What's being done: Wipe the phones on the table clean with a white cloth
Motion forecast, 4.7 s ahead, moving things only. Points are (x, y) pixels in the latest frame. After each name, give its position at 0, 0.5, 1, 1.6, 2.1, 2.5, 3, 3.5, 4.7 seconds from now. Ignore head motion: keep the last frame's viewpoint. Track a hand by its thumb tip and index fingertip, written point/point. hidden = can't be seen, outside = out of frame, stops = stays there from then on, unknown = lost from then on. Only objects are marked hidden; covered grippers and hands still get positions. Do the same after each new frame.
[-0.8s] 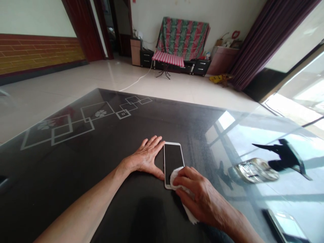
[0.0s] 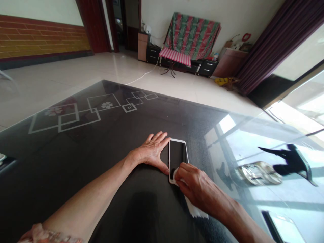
white smartphone with black screen: (178, 161) (179, 161) (179, 161) (180, 161) (178, 164) (173, 171) (173, 169) (170, 168) (169, 169)
white cloth: (181, 184) (183, 183) (181, 183) (182, 176) (184, 174) (185, 173) (184, 169) (167, 154) (162, 151)
right hand: (180, 180)/(177, 185) (181, 178)/(180, 184) (178, 180)/(176, 186) (182, 178)/(179, 182) (184, 177)/(181, 180) (187, 174)/(184, 178) (185, 167)/(181, 172) (168, 154)/(165, 158) (165, 155)/(159, 157)

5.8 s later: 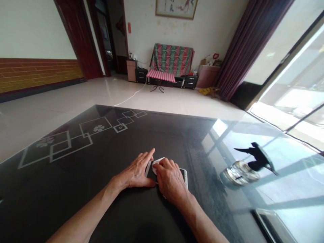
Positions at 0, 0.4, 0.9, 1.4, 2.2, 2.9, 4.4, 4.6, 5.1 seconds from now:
white cloth: (157, 164) (184, 168) (167, 168) (177, 165) (155, 169) (183, 167) (180, 173) (180, 172) (172, 167)
right hand: (160, 172)/(153, 168) (185, 170)/(182, 172) (170, 173)/(166, 173) (178, 167)/(177, 173) (158, 172)/(155, 174) (185, 169)/(179, 170) (184, 179)/(178, 182) (183, 177)/(177, 179) (176, 173)/(170, 173)

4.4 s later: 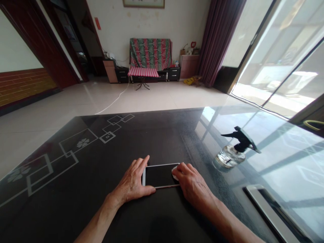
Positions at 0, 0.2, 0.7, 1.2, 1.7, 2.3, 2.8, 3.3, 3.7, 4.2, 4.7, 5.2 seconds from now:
white smartphone with black screen: (163, 176) (163, 176) (162, 176) (162, 176) (162, 176) (169, 187) stops
white cloth: (175, 171) (175, 170) (166, 167) (165, 173) (168, 169) (173, 187) (155, 177) (180, 171) (159, 184) (181, 170) (188, 186) (179, 190)
left hand: (152, 188)/(151, 156) (152, 188)/(151, 156) (152, 188)/(151, 155) (152, 190)/(151, 155) (149, 190)/(151, 156) (156, 205)/(153, 166) (157, 205)/(153, 165) (157, 204)/(153, 165) (155, 202)/(152, 165) stops
right hand: (179, 176)/(175, 181) (178, 174)/(173, 177) (171, 172)/(166, 174) (168, 177)/(162, 180) (171, 175)/(164, 175) (176, 191)/(172, 197) (160, 183)/(153, 186) (183, 176)/(177, 176) (163, 201)/(154, 197) (188, 178)/(178, 175) (193, 197)/(183, 192) (183, 201)/(173, 198)

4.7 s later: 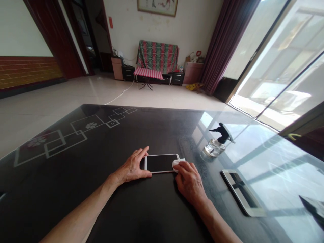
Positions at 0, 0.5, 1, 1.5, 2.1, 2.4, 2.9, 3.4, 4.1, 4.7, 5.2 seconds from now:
white cloth: (177, 163) (170, 166) (175, 164) (159, 164) (152, 167) (152, 161) (160, 165) (164, 163) (160, 158) (163, 153) (170, 149)
left hand: (150, 174)/(151, 147) (150, 174)/(151, 147) (150, 174)/(151, 147) (147, 176)/(151, 148) (146, 175)/(151, 147) (146, 175)/(151, 148) (152, 185)/(155, 151) (155, 184)/(158, 153) (149, 176)/(155, 149) (148, 173)/(155, 147) (150, 174)/(155, 147)
right hand: (180, 172)/(172, 168) (172, 173)/(165, 171) (178, 171)/(171, 170) (162, 171)/(156, 173) (153, 171)/(149, 172) (152, 164)/(148, 164) (163, 171)/(157, 172) (166, 170)/(161, 169) (162, 166)/(158, 165) (164, 158)/(160, 160) (170, 153)/(168, 155)

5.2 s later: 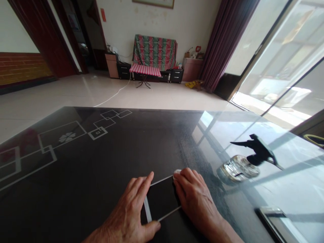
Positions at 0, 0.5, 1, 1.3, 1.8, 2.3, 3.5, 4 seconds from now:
white smartphone with black screen: (164, 197) (166, 195) (170, 195) (165, 195) (165, 195) (167, 194) stops
white cloth: (177, 173) (182, 175) (161, 185) (176, 175) (179, 174) (185, 170) (188, 176) (186, 173)
left hand: (148, 217)/(155, 173) (145, 212)/(150, 172) stops
right hand: (178, 180)/(175, 183) (185, 183)/(179, 183) (163, 204)/(154, 200) (179, 183)/(175, 186) (181, 181)/(177, 185) (186, 174)/(182, 176) (191, 180)/(186, 184) (188, 175)/(184, 177)

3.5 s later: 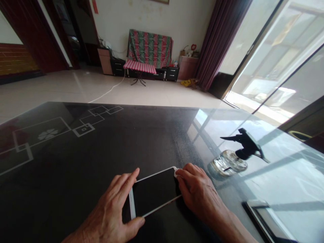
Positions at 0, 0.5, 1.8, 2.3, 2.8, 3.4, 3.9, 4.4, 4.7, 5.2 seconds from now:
white cloth: (177, 172) (176, 169) (180, 182) (185, 186) (183, 183) (186, 186) stops
right hand: (180, 176)/(176, 181) (177, 171)/(174, 173) (184, 182)/(185, 194) (189, 185)/(189, 196) (186, 183)/(183, 189) (187, 190)/(185, 195) (188, 193)/(188, 203) (191, 189)/(188, 193) (188, 190)/(186, 196) (189, 190)/(188, 198)

